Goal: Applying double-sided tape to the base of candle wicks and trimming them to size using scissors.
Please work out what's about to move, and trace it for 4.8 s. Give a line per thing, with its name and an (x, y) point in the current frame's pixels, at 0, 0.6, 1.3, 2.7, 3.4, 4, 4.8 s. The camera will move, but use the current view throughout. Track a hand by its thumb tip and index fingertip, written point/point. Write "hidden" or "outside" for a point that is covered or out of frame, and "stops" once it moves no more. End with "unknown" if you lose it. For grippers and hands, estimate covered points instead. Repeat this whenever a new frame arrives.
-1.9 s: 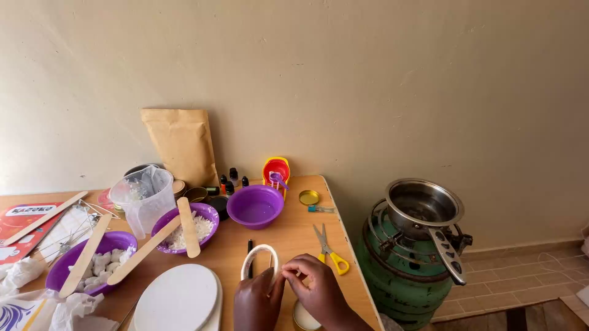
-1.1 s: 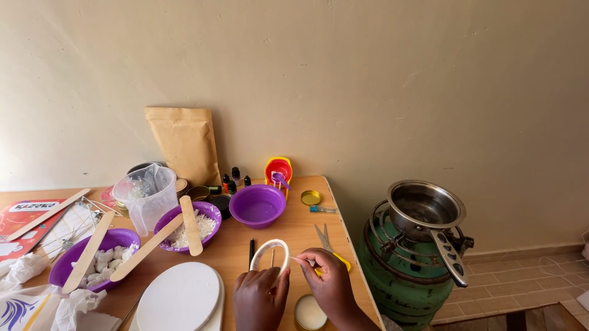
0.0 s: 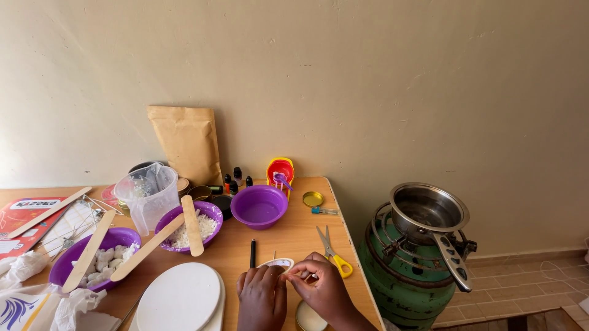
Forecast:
roll of white tape: (274, 269) (279, 264) (265, 257) (282, 271) (284, 276) (253, 260) (243, 270)
left hand: (282, 279)/(284, 272) (285, 276)/(288, 269) (284, 275)/(282, 266) (281, 284)/(292, 278) (282, 284)/(282, 296) (262, 265)/(263, 253) (280, 271)/(286, 267)
right hand: (286, 276)/(287, 274) (294, 277)/(291, 277) (292, 278)/(292, 279) (286, 283)/(288, 283) (287, 287)/(282, 286) (284, 287)/(279, 279) (297, 278)/(291, 265)

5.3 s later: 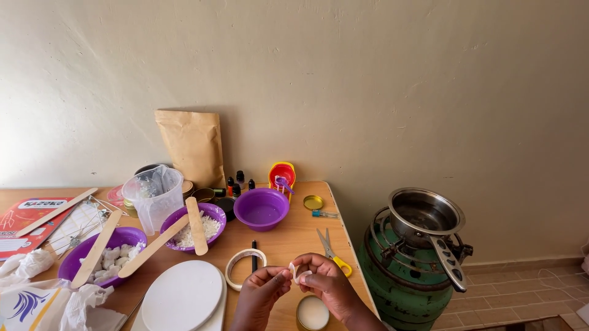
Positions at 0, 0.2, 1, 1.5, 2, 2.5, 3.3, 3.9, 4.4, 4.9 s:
short strip of tape: (294, 272) (295, 268) (293, 268) (301, 273) (308, 302) (314, 299) (309, 301) (307, 304) (309, 305) (310, 308)
left hand: (287, 273)/(289, 272) (278, 269)/(279, 271) (277, 270)/(278, 272) (286, 274)/(285, 280) (298, 293)/(292, 306) (294, 298)/(289, 308) (297, 302)/(299, 300) (292, 302)/(289, 298) (294, 305)/(291, 299) (294, 310)/(290, 302)
right hand: (301, 278)/(293, 267) (304, 276)/(295, 262) (305, 266)/(302, 256) (314, 268)/(313, 265) (321, 300)/(325, 294) (323, 299)/(325, 291) (324, 294)/(324, 288) (321, 296)/(325, 284) (325, 297)/(324, 286) (325, 300)/(324, 291)

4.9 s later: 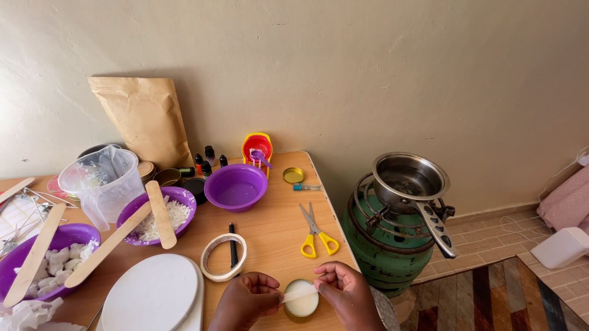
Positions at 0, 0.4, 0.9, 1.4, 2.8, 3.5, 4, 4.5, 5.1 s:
roll of white tape: (224, 257) (224, 257) (224, 257) (224, 257) (224, 257) (224, 257) (217, 247) (220, 245) (232, 251)
short strip of tape: (300, 293) (300, 295) (295, 280) (279, 263) stops
small gold tin of white wax: (300, 300) (300, 300) (294, 284) (278, 266) stops
black marker pen: (234, 248) (234, 248) (234, 248) (234, 248) (234, 248) (234, 248) (232, 241) (243, 243) (323, 271)
black marker cap: (236, 268) (236, 268) (236, 268) (236, 268) (236, 268) (236, 268) (227, 266) (219, 263) (282, 276)
left hand: (283, 297)/(278, 288) (284, 298)/(278, 290) (275, 282)/(271, 278) (259, 267)/(259, 265) (264, 284)/(256, 259) (271, 288)/(258, 253) (238, 272)/(219, 272) (219, 263)/(215, 262) (287, 279)/(280, 263)
right hand: (315, 283)/(313, 273) (316, 284)/(314, 274) (310, 272)/(309, 265) (293, 253)/(292, 249) (296, 272)/(291, 251) (295, 276)/(291, 247) (301, 273)/(299, 244) (297, 265)/(295, 250) (302, 262)/(300, 267)

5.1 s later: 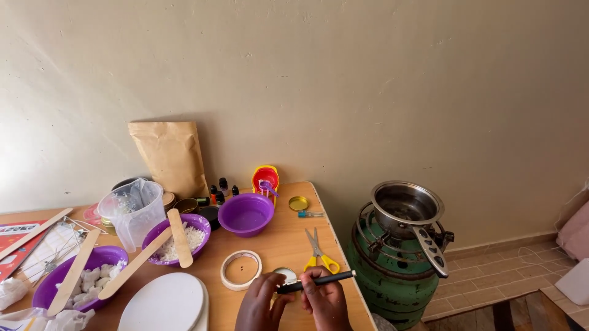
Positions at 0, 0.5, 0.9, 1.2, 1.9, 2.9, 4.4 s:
black marker pen: (319, 280) (314, 278) (317, 283) (317, 287) (330, 244) (323, 248) (318, 250)
black marker cap: (285, 290) (284, 285) (291, 292) (294, 297) (263, 299) (266, 274) (268, 276)
left hand: (290, 294)/(284, 279) (295, 296)/(282, 271) (289, 293)/(287, 296) (283, 295)/(276, 311) (275, 286)/(259, 312) (296, 294)/(270, 273) (298, 296)/(271, 275)
right hand: (303, 277)/(302, 282) (310, 268)/(309, 279) (310, 276)/(305, 287) (306, 282)/(302, 292) (309, 238)/(317, 246) (299, 256)/(300, 266) (293, 258)/(296, 268)

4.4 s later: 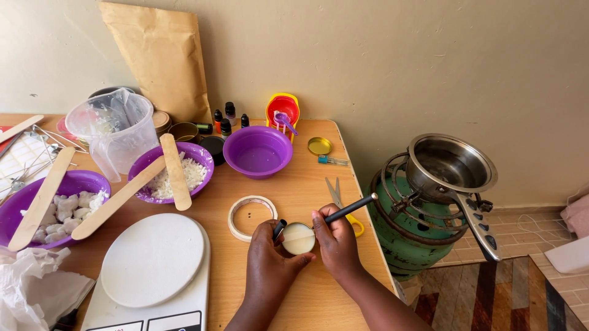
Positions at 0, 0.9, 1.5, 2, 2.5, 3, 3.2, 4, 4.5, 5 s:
black marker pen: (347, 211) (348, 211) (347, 210) (346, 211) (346, 210) (345, 210) (346, 209) (331, 223) stops
right hand: (314, 215)/(316, 227) (317, 216)/(319, 230) (316, 216)/(319, 231) (316, 217)/(319, 231) (316, 216)/(319, 231) (316, 217)/(319, 231) (316, 216)/(319, 232) (305, 220)/(305, 228) (300, 218)/(305, 231) (300, 218)/(305, 230)

